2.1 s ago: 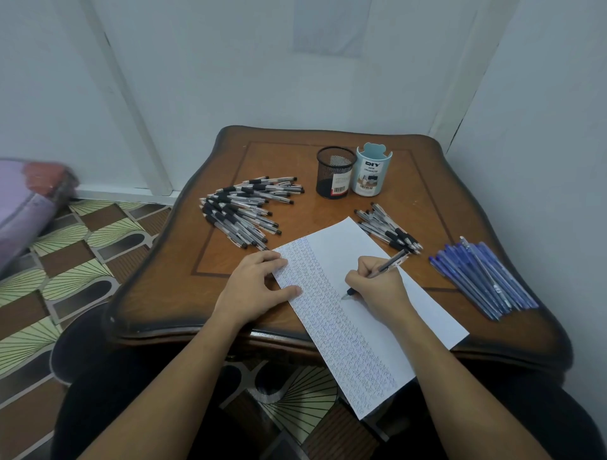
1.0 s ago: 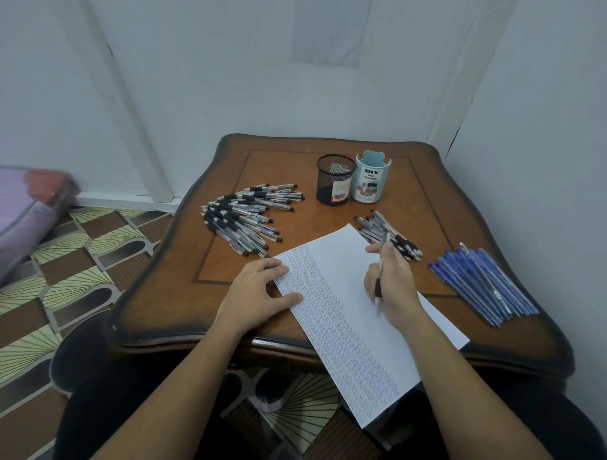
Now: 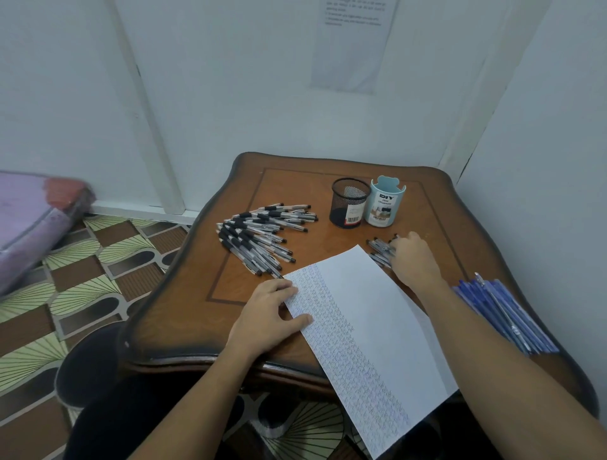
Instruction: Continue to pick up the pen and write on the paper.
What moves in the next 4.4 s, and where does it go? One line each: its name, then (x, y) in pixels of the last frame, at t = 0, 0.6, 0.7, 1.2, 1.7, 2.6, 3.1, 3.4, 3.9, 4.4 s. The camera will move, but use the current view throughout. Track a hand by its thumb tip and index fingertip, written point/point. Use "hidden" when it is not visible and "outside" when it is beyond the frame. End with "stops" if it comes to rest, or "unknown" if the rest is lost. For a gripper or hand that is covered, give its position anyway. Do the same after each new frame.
clear pen with black grip: (402, 245) (428, 257) stops
clear pen with black grip: hidden (272, 247) (278, 247) (372, 268) (376, 280) (389, 310) (392, 309) (392, 310) (393, 310) (403, 307)
right hand: (396, 251)/(394, 246) (288, 256)/(290, 259) (295, 252)/(295, 252) (368, 216)/(364, 224) (386, 268)/(371, 281) (356, 312)/(373, 325) (359, 310)/(375, 326) (360, 312)/(379, 325) (362, 311)/(380, 326) (370, 299)/(382, 316)

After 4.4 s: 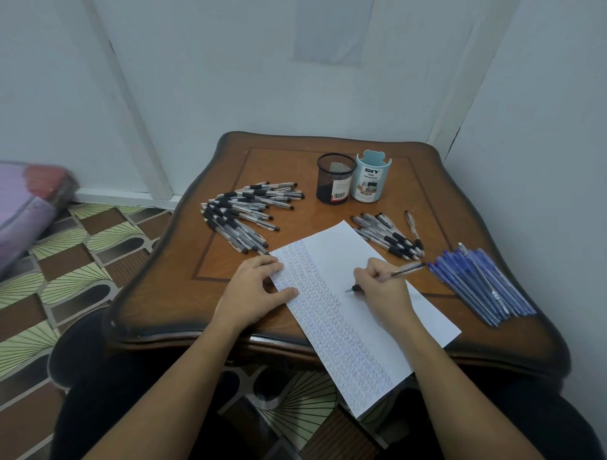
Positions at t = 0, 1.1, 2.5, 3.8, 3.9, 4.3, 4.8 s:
clear pen with black grip: (386, 277) (387, 220) hidden hidden hidden hidden hidden
clear pen with black grip: hidden hidden (334, 210) (378, 279) stops
right hand: (355, 271)/(366, 286) (386, 220)/(382, 218) (343, 185)/(339, 178) (340, 284)/(354, 296) (341, 284)/(357, 297) stops

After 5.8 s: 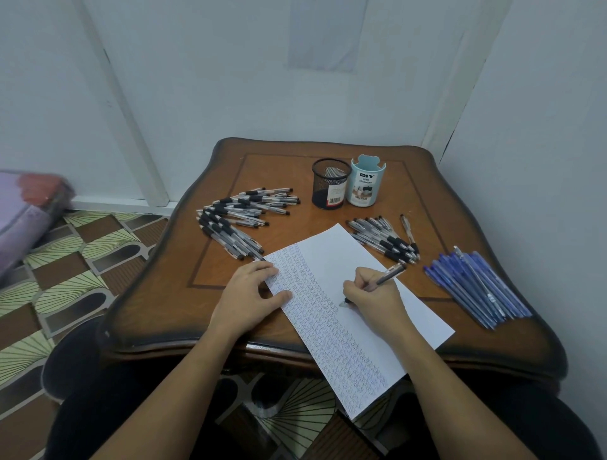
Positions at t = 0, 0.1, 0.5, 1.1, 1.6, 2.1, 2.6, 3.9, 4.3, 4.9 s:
clear pen with black grip: (376, 283) (389, 280) (381, 277) (375, 253) (385, 226) (397, 228) stops
clear pen with black grip: hidden hidden hidden hidden hidden (244, 234) (332, 212) (371, 285) (373, 290) (375, 290)
right hand: (344, 283)/(358, 296) (358, 268)/(364, 288) (374, 249)/(365, 249) (372, 236)/(367, 250) (378, 219)/(380, 217) (251, 239)/(254, 247) (336, 192)/(337, 192) (336, 284)/(346, 298) (340, 293)/(355, 308) (343, 290)/(357, 305)

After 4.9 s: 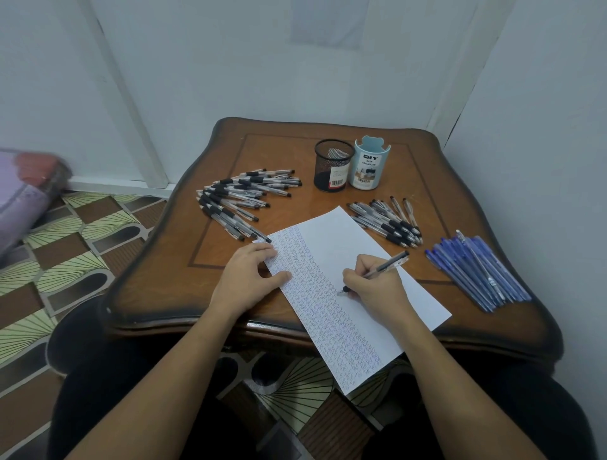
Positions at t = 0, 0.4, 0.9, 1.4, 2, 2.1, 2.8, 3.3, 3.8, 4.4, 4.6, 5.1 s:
clear pen with black grip: (376, 271) (377, 270) (375, 272) (376, 272) (375, 263) (374, 262) (389, 209) hidden hidden hidden hidden hidden
clear pen with black grip: (251, 229) (251, 229) (251, 229) (251, 229) (251, 229) (251, 229) (251, 229) (251, 229) (262, 227) (359, 244) (360, 245) (354, 258)
white sheet of paper with handwriting: (349, 290) (349, 290) (349, 290) (349, 290) (349, 290) (349, 290) (338, 284) (336, 284) (333, 282) (328, 279) stops
left hand: (290, 269)/(277, 246) (289, 269)/(277, 246) (289, 269)/(276, 246) (289, 269)/(276, 246) (289, 269)/(276, 245) (289, 269)/(276, 245) (279, 262)/(273, 244) (284, 265)/(270, 246) (277, 277)/(266, 245) (276, 279)/(260, 245) stops
right hand: (343, 271)/(357, 286) (345, 272)/(362, 286) (345, 272)/(361, 285) (345, 270)/(360, 285) (373, 238)/(360, 255) (372, 240)/(353, 249) (388, 208)/(387, 207) (318, 212)/(314, 213) (273, 230)/(272, 231) (359, 187)/(355, 202) (366, 199)/(345, 214) (331, 243)/(329, 254)

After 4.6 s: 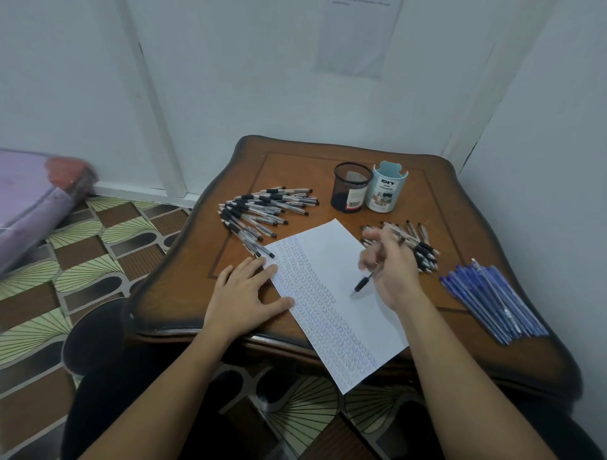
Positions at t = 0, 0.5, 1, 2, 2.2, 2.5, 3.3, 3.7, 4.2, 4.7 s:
clear pen with black grip: (377, 268) (370, 281) (372, 281) (373, 281) (372, 281) (370, 282) (372, 281) (378, 276) (371, 271) (401, 231)
right hand: (385, 225)/(363, 237) (348, 265)/(346, 275) (340, 283)/(354, 295) (340, 283)/(355, 297) (340, 285)/(354, 298) (340, 286)/(354, 298) (343, 282)/(356, 296) (383, 242)/(365, 255) (365, 255)/(353, 255) (401, 234)/(400, 235)

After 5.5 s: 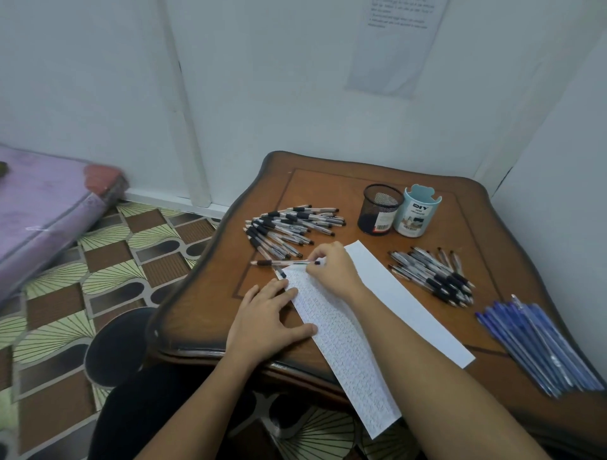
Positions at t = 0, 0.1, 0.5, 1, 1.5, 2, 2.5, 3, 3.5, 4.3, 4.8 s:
clear pen with black grip: (285, 263) (307, 254) (404, 280) (397, 293) (406, 314) (404, 314) (409, 315) (407, 315) (406, 315) (411, 312) (415, 298)
right hand: (306, 263)/(307, 264) (327, 249)/(327, 249) (408, 228)/(400, 235) (395, 283)/(386, 291) (365, 307)/(385, 324) (372, 315)/(389, 330) (377, 312)/(393, 327) (374, 314)/(390, 331) (377, 313)/(391, 328) (416, 279)/(400, 286) (410, 284)/(396, 284)

